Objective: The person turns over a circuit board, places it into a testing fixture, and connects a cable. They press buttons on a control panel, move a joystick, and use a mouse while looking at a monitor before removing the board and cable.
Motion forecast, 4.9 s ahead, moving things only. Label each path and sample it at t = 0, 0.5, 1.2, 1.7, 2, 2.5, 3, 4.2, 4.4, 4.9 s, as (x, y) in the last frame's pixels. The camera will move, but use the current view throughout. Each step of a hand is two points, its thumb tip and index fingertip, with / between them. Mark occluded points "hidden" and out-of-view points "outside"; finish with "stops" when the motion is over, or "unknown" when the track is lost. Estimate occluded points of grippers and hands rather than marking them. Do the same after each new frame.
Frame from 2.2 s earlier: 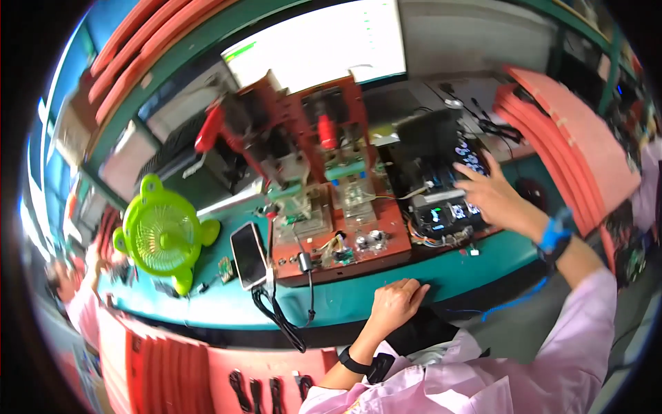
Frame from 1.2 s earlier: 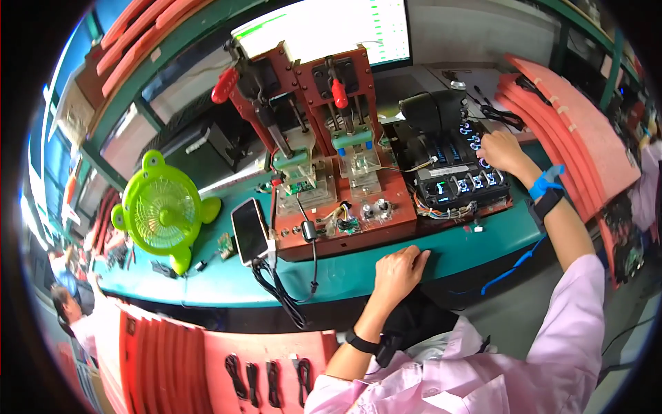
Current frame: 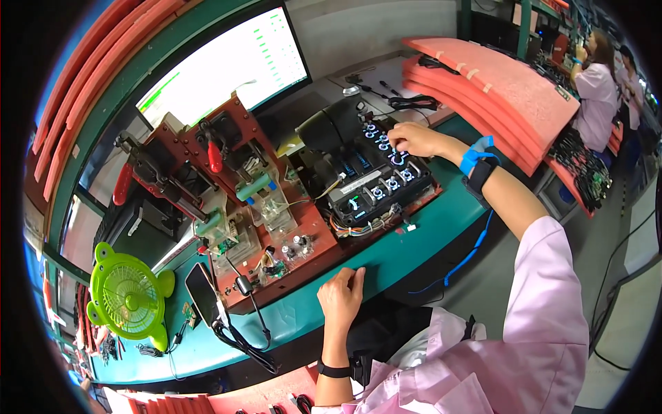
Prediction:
black joystick throttle handle: (330, 125) (330, 125) (330, 125) (330, 125) (330, 125) (320, 125) (329, 131) (336, 126) (324, 118) (312, 124)
left hand: (362, 269)/(352, 279) (365, 268)/(355, 277) (368, 275)/(359, 284) (372, 279)/(363, 287) (376, 282)/(367, 289) (376, 284)/(367, 290) (375, 276)/(364, 283) (371, 275)/(362, 283) (376, 280)/(367, 286) (375, 282)/(367, 287)
right hand: (398, 146)/(398, 144) (386, 140)/(383, 136) (374, 131)/(372, 128) (396, 111)/(394, 101) (334, 91)/(331, 74) (283, 126)/(302, 123) (292, 145)/(309, 133) (326, 157)/(318, 116) (290, 128)/(305, 113) (284, 127)/(299, 125)

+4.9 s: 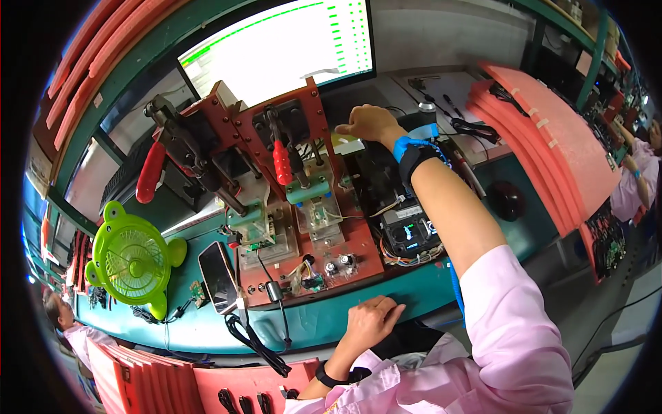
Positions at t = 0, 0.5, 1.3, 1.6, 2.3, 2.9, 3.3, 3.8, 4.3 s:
black joystick throttle handle: (376, 130) (374, 131) (376, 128) (374, 128) (375, 130) (399, 142) stops
left hand: (401, 307)/(392, 310) (401, 307)/(391, 310) (401, 301)/(390, 306) (399, 298)/(388, 304) (398, 302)/(388, 306) (391, 301)/(381, 305) (390, 298)/(381, 304) stops
right hand: (343, 123)/(358, 124) (331, 133)/(350, 133) (337, 125)/(350, 128) (338, 123)/(354, 123) (336, 124)/(349, 123) (513, 143)/(515, 137) (499, 192)/(503, 178) (496, 196)/(499, 182) (501, 193)/(502, 180)

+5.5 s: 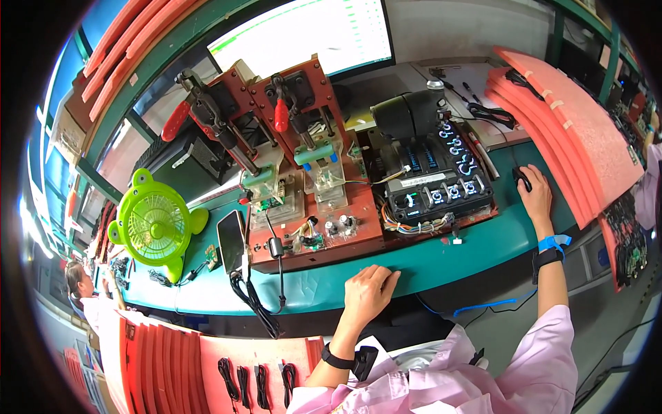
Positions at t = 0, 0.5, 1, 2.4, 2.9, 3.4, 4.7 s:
green circuit board with black USB cable: (257, 305) (257, 305) (257, 305) (257, 305) (257, 305) (257, 305) (296, 309)
right hand: (522, 181)/(524, 168) (522, 181)/(524, 168) (517, 178)/(517, 166) (521, 181)/(520, 167) (522, 183)/(521, 169) (521, 181)/(521, 168) (287, 317)/(285, 305)

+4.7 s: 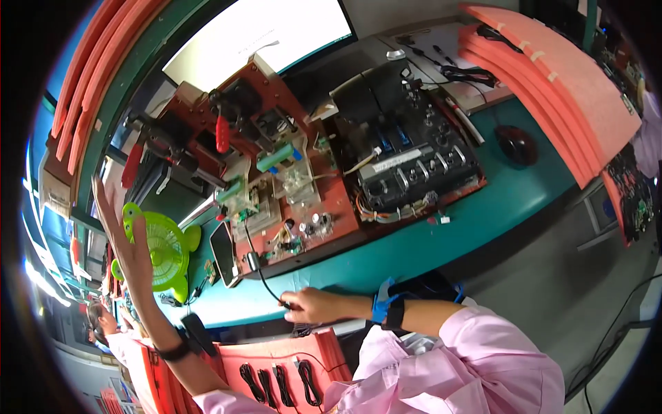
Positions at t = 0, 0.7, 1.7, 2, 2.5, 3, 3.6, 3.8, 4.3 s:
green circuit board with black USB cable: (295, 310) (304, 309) (356, 267) (304, 367) (265, 402) (235, 389) (246, 387) (235, 387) (235, 387)
left hand: (131, 201)/(103, 175) (174, 232)/(170, 219) (251, 193)/(248, 175) (175, 315)/(165, 318) outside outside outside outside (308, 326)/(299, 332)
right hand: (287, 320)/(284, 308) (296, 327)/(276, 310) (287, 280)/(260, 246) (296, 342)/(280, 339) (292, 384)/(281, 377) (232, 378)/(223, 376) (238, 363)/(230, 366) (227, 367)/(220, 367) (309, 296)/(309, 297)

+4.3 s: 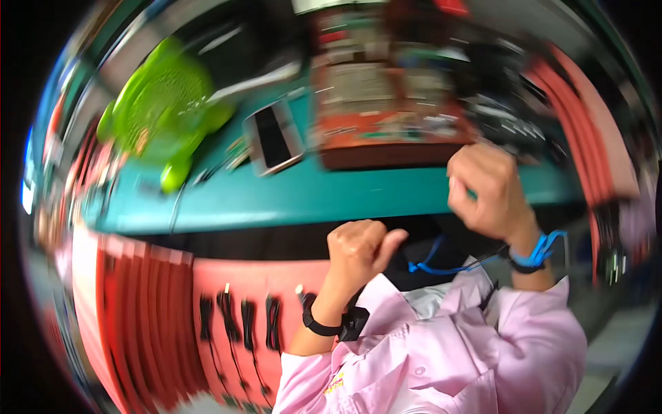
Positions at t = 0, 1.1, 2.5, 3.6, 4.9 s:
green circuit board with black USB cable: hidden (541, 67) (519, 288) (418, 253) (378, 252)
left hand: (392, 233)/(378, 239) (469, 213)/(459, 208) (350, 210)/(351, 195) (355, 101)/(364, 77) outside
right hand: (458, 182)/(463, 181) (532, 72)/(533, 69) (540, 264)/(485, 281) (424, 268)/(378, 217) (378, 258)/(357, 241)

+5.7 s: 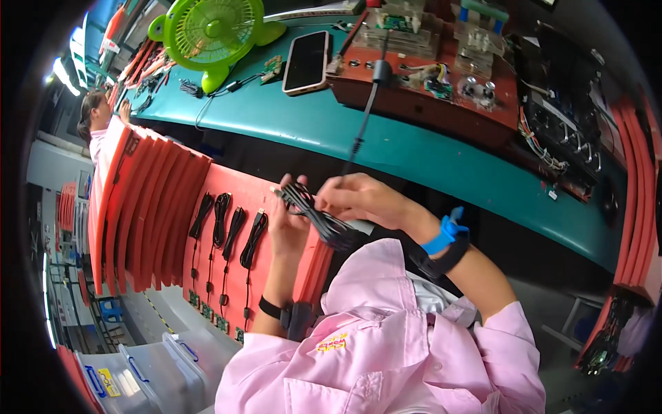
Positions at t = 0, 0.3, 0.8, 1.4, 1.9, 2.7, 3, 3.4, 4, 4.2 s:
green circuit board with black USB cable: (319, 217) (322, 182) (324, 185) (313, 177) (328, 169) (309, 167) (319, 159) (326, 158) (308, 132) (308, 124)
left hand: (277, 194)/(292, 176) (298, 157)/(291, 130) (297, 168)/(290, 132) (292, 173)/(288, 170) (290, 133)/(290, 122) (317, 110)/(306, 101) (328, 103)/(316, 96) (323, 96)/(309, 89) (347, 62)/(332, 66) (345, 64)/(334, 67)
right hand: (327, 197)/(312, 199) (336, 217)/(330, 180) (336, 209)/(327, 182) (332, 203)/(325, 179) (354, 178)/(330, 180) (367, 151)/(363, 158) (399, 141)/(393, 149) (393, 148)/(388, 151) (389, 145)/(386, 149) (386, 143)/(383, 147)

